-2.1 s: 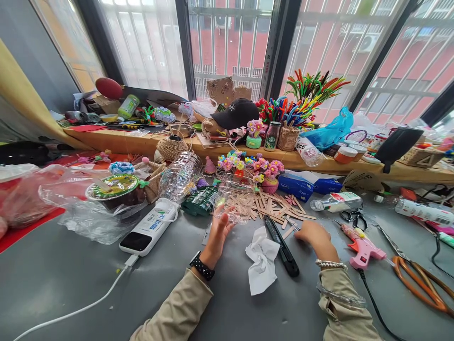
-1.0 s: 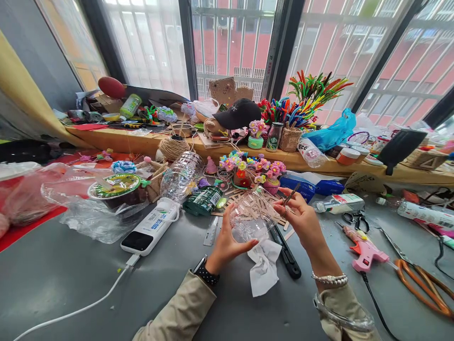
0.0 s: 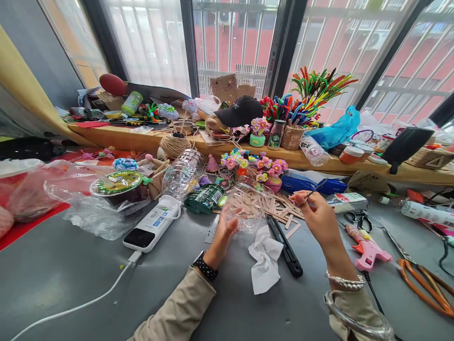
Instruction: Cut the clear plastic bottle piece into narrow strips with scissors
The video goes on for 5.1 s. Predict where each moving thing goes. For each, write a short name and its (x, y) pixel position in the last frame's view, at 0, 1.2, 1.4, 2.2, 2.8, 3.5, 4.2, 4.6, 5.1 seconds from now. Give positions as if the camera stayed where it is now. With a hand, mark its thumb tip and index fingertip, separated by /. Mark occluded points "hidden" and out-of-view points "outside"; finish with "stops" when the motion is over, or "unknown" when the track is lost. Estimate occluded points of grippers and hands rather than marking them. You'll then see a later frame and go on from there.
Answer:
clear plastic bottle piece: (243, 208) (250, 212) (251, 214) (251, 215) (256, 213) (253, 215) (253, 214) (251, 214) (248, 205)
small metal scissors: (306, 197) (263, 225) (262, 227) (263, 227) (266, 224) (263, 227) (260, 226) (261, 226) (280, 208)
left hand: (235, 217)/(233, 203) (251, 217)/(236, 189) (251, 221)/(235, 192) (254, 228)/(236, 194) (256, 218)/(248, 217) (245, 217)/(243, 211) (248, 214)/(236, 193) (250, 221)/(236, 192) (245, 216)/(231, 188)
right hand: (296, 194)/(291, 202) (248, 237)/(256, 199) (250, 240)/(255, 200) (251, 242)/(256, 199) (252, 235)/(259, 199) (251, 240)/(255, 201) (251, 240)/(255, 198) (252, 238)/(254, 196) (273, 219)/(263, 219)

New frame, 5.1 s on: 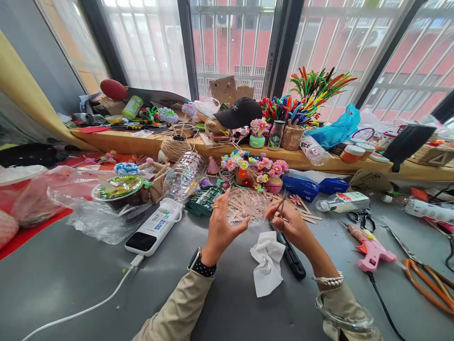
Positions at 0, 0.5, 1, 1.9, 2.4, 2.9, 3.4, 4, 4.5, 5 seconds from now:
small metal scissors: (281, 209) (260, 225) (260, 224) (257, 220) (258, 221) (256, 218) (257, 220) (256, 219) (253, 224) (252, 224)
right hand: (273, 221)/(264, 220) (268, 228)/(259, 251) (262, 226)/(258, 247) (253, 226)/(263, 246) (256, 226)/(258, 245) (253, 225)/(262, 245) (256, 225)/(259, 244) (252, 223)/(262, 245) (246, 228)/(256, 248) (246, 229)/(252, 247)

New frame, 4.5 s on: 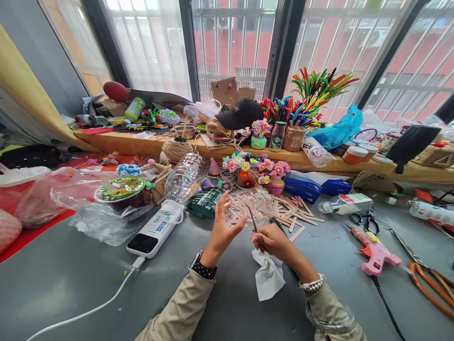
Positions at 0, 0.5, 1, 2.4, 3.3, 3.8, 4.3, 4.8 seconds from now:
left hand: (244, 216)/(228, 193) (244, 216)/(228, 196) (243, 215)/(228, 198) (243, 221)/(228, 197) (242, 221)/(228, 197) (242, 220)/(224, 196) (243, 218)/(242, 221) (244, 220)/(242, 224)

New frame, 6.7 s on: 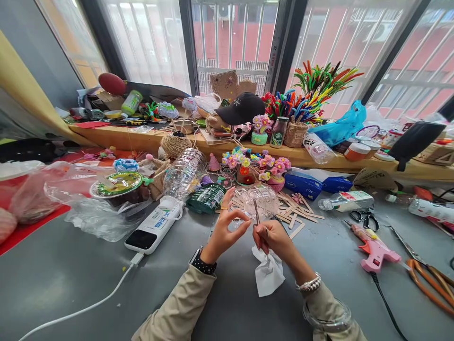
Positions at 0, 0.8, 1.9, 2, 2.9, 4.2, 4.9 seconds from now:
left hand: (250, 222)/(249, 224) (249, 223)/(249, 225) (242, 199)/(240, 203) (244, 199)/(241, 204) (242, 202)/(239, 208) (242, 207)/(238, 217) (244, 203)/(241, 216)
right hand: (255, 225)/(259, 247) (255, 222)/(262, 246) (246, 223)/(258, 244) (245, 223)/(256, 245) (245, 226)/(252, 244) (243, 231)/(257, 249) (252, 236)/(251, 251)

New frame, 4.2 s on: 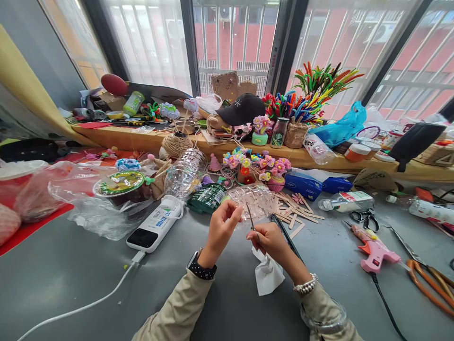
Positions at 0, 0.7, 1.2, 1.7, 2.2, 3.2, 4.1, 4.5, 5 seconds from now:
small metal scissors: (252, 224) (253, 227) (257, 230) (256, 230) (258, 234) (257, 229) (250, 229) stops
left hand: (242, 206)/(239, 217) (244, 203)/(242, 216) (238, 197)/(235, 211) (235, 198)/(236, 211) (232, 195)/(231, 208) (245, 204)/(244, 214) (240, 208)/(241, 217) stops
right hand: (243, 230)/(257, 249) (252, 235)/(251, 251) (262, 240)/(257, 259) (260, 239)/(258, 262) (266, 243)/(265, 267) (255, 235)/(260, 259) (250, 232)/(251, 252) (243, 234)/(251, 252) (249, 232)/(253, 252)

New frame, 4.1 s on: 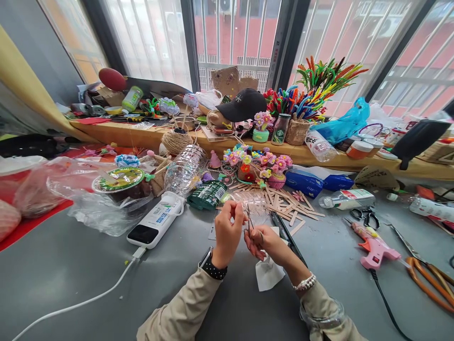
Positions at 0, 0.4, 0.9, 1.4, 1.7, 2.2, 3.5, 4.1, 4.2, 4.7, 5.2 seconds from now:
clear plastic bottle piece: (251, 207) (251, 207) (250, 206) (253, 204) (254, 203) (250, 204) (258, 207) (263, 219) stops
small metal scissors: (250, 225) (248, 224) (250, 223) (251, 223) (253, 224) (247, 227) (294, 224) (285, 218) (285, 217) (282, 211) (297, 206)
left hand: (241, 205)/(242, 213) (237, 205)/(239, 214) (239, 204)/(240, 212) (240, 208)/(242, 218) (244, 208)/(244, 220) (235, 204)/(239, 220) (244, 207)/(246, 200) (248, 209)/(246, 207) (247, 210)/(247, 206) (231, 196)/(223, 186) (252, 229)/(244, 190)
right hand: (251, 229)/(251, 249) (244, 230)/(252, 248) (250, 229)/(253, 248) (249, 230)/(253, 247) (245, 232)/(255, 248) (241, 236)/(250, 249) (314, 246)/(292, 257) (266, 220)/(264, 205) (267, 217)/(265, 204) (264, 208)/(263, 199) (286, 202)/(273, 196)

